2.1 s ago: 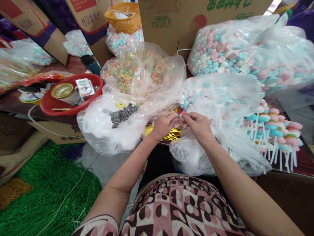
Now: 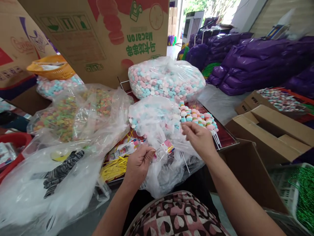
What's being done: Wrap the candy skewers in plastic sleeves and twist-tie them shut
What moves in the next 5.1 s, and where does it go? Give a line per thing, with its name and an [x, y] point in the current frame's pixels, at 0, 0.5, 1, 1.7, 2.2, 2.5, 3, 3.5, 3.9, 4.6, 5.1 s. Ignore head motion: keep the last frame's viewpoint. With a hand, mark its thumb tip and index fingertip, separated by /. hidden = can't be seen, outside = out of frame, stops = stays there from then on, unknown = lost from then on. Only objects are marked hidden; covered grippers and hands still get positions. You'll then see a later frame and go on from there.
printed clear plastic sleeve: [161, 152] [153, 149] [145, 145] [145, 152] [148, 154] [150, 154] [152, 155] [151, 154] [153, 153] [143, 138] [137, 140]
pastel marshmallow candy skewer: hidden [186, 115] [191, 126] [178, 145] [179, 150] [180, 151] [180, 155] [178, 152] [175, 155] [171, 148] [164, 151]
left hand: [155, 150]/[155, 156] [148, 150]/[150, 151] [141, 144]/[144, 145] [142, 152]/[144, 151] [144, 153]/[146, 152] [144, 154]/[147, 152] [147, 153]/[149, 153] [146, 153]/[149, 152] [148, 153]/[150, 153] [141, 139]/[137, 131] [120, 132]/[141, 123]
right hand: [182, 125]/[179, 126] [188, 121]/[186, 124] [199, 147]/[199, 146] [203, 154]/[199, 151] [208, 156]/[204, 153] [208, 159]/[206, 155] [207, 158]/[204, 158] [203, 159]/[204, 161] [195, 163]/[198, 167] [189, 161]/[186, 161] [184, 160]/[183, 162]

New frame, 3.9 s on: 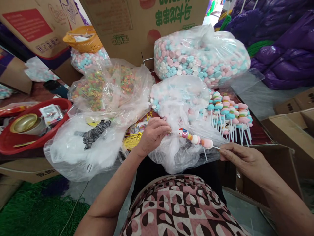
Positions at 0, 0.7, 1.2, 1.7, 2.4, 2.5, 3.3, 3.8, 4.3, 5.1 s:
printed clear plastic sleeve: [174, 132] [169, 113] [161, 115] [146, 113] [153, 115] [155, 115] [151, 112] [152, 116] [155, 117] [149, 116]
pastel marshmallow candy skewer: [196, 139] [192, 132] [185, 133] [176, 131] [170, 127] [171, 128] [166, 130] [165, 130] [170, 131] [166, 131]
left hand: [169, 131]/[172, 131] [168, 114]/[165, 105] [147, 104]/[167, 99] [156, 109]/[162, 106] [163, 112]/[172, 115] [166, 113]/[174, 117] [155, 109]/[163, 110] [154, 112]/[164, 113] [160, 117]/[170, 118] [150, 111]/[162, 110]
right hand: [219, 150]/[219, 155] [212, 146]/[207, 147] [207, 145]/[204, 147] [199, 145]/[197, 146] [184, 148]/[182, 155] [182, 149]/[179, 156] [181, 149]/[178, 154] [181, 148]/[177, 157] [181, 149]/[177, 153] [179, 146]/[176, 143]

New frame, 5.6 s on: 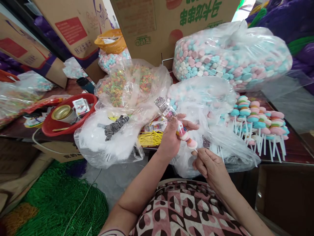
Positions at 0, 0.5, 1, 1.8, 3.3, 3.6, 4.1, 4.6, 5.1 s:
printed clear plastic sleeve: [172, 117] [173, 119] [175, 123] [169, 121] [167, 115] [169, 115] [171, 122] [169, 123] [171, 126]
left hand: [175, 116]/[185, 117] [188, 123]/[188, 121] [168, 110]/[177, 102] [171, 116]/[173, 115] [166, 110]/[170, 105] [159, 109]/[164, 108] [169, 114]/[168, 113] [165, 115]/[164, 119] [167, 117]/[167, 122]
right hand: [198, 148]/[193, 155] [197, 148]/[194, 151] [198, 149]/[193, 152] [196, 150]/[192, 151] [199, 147]/[195, 143] [203, 145]/[198, 144] [205, 146]/[200, 146] [202, 148]/[198, 151] [199, 149]/[195, 146]

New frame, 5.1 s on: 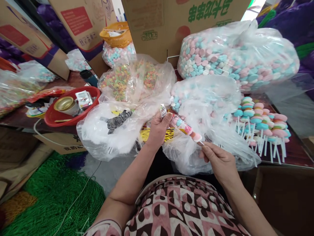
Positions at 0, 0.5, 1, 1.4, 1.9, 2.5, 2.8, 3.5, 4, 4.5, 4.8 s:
printed clear plastic sleeve: [176, 121] [174, 117] [178, 118] [177, 117] [175, 118] [180, 119] [178, 126] [181, 130] [176, 124] [181, 111] [181, 110]
pastel marshmallow candy skewer: [187, 130] [185, 126] [183, 126] [181, 123] [178, 124] [182, 122] [179, 127] [182, 131] [177, 126] [183, 114] [183, 113]
left hand: [172, 112]/[172, 118] [175, 110]/[175, 111] [185, 115]/[186, 115] [183, 115]/[186, 118] [178, 113]/[184, 115] [179, 115]/[185, 113] [167, 108]/[172, 106] [184, 117]/[187, 121] [169, 108]/[174, 111] [195, 128]/[196, 127] [193, 125]/[194, 126]
right hand: [201, 146]/[197, 144] [198, 143]/[194, 147] [196, 143]/[191, 146] [195, 144]/[191, 143] [193, 145]/[188, 144] [195, 139]/[188, 142] [192, 142]/[187, 145] [184, 143]/[185, 154] [183, 146]/[176, 141] [188, 137]/[187, 147] [186, 138]/[184, 144]

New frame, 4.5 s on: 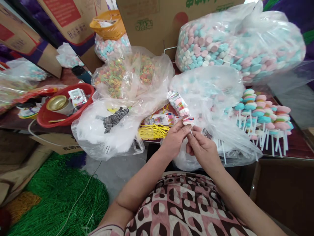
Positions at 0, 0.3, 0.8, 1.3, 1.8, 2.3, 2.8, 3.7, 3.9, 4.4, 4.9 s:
printed clear plastic sleeve: [180, 107] [180, 106] [186, 108] [194, 112] [194, 114] [194, 114] [196, 118] [197, 116] [196, 115] [194, 112] [194, 112]
pastel marshmallow candy skewer: [182, 109] [181, 109] [186, 111] [194, 115] [193, 116] [193, 116] [195, 120] [196, 118] [195, 118] [194, 115] [193, 116]
left hand: [194, 125]/[196, 123] [193, 121]/[194, 122] [192, 125]/[194, 130] [197, 127]/[195, 133] [193, 124]/[194, 119] [192, 127]/[194, 119] [191, 129]/[190, 119] [194, 125]/[192, 119] [196, 124]/[197, 136] [193, 129]/[198, 121] [192, 129]/[196, 119]
right hand: [187, 134]/[187, 144] [186, 135]/[183, 141] [198, 125]/[195, 124] [201, 127]/[197, 130] [199, 127]/[197, 123] [199, 126]/[196, 126] [200, 132]/[196, 133] [199, 131]/[195, 133] [201, 130]/[198, 130] [195, 128]/[195, 123] [195, 128]/[195, 125]

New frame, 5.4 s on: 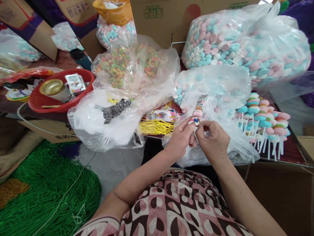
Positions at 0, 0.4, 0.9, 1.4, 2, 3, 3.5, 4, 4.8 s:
printed clear plastic sleeve: [199, 110] [201, 112] [201, 113] [201, 114] [198, 116] [204, 113] [195, 111] [194, 111] [216, 125]
pastel marshmallow candy skewer: [198, 113] [200, 114] [199, 116] [200, 117] [197, 118] [204, 113] [195, 111] [194, 111] [215, 128]
left hand: [197, 122]/[200, 117] [198, 121]/[197, 117] [201, 129]/[200, 117] [198, 124]/[201, 117] [197, 126]/[194, 117] [194, 129]/[198, 121] [191, 133]/[191, 137] [207, 117]/[208, 125] [216, 145]/[212, 157]
right hand: [201, 125]/[198, 125] [201, 128]/[198, 130] [200, 126]/[199, 125] [201, 128]/[198, 125] [200, 132]/[196, 133] [195, 135]/[195, 139] [196, 132]/[195, 125] [197, 133]/[192, 134] [223, 120]/[199, 114]

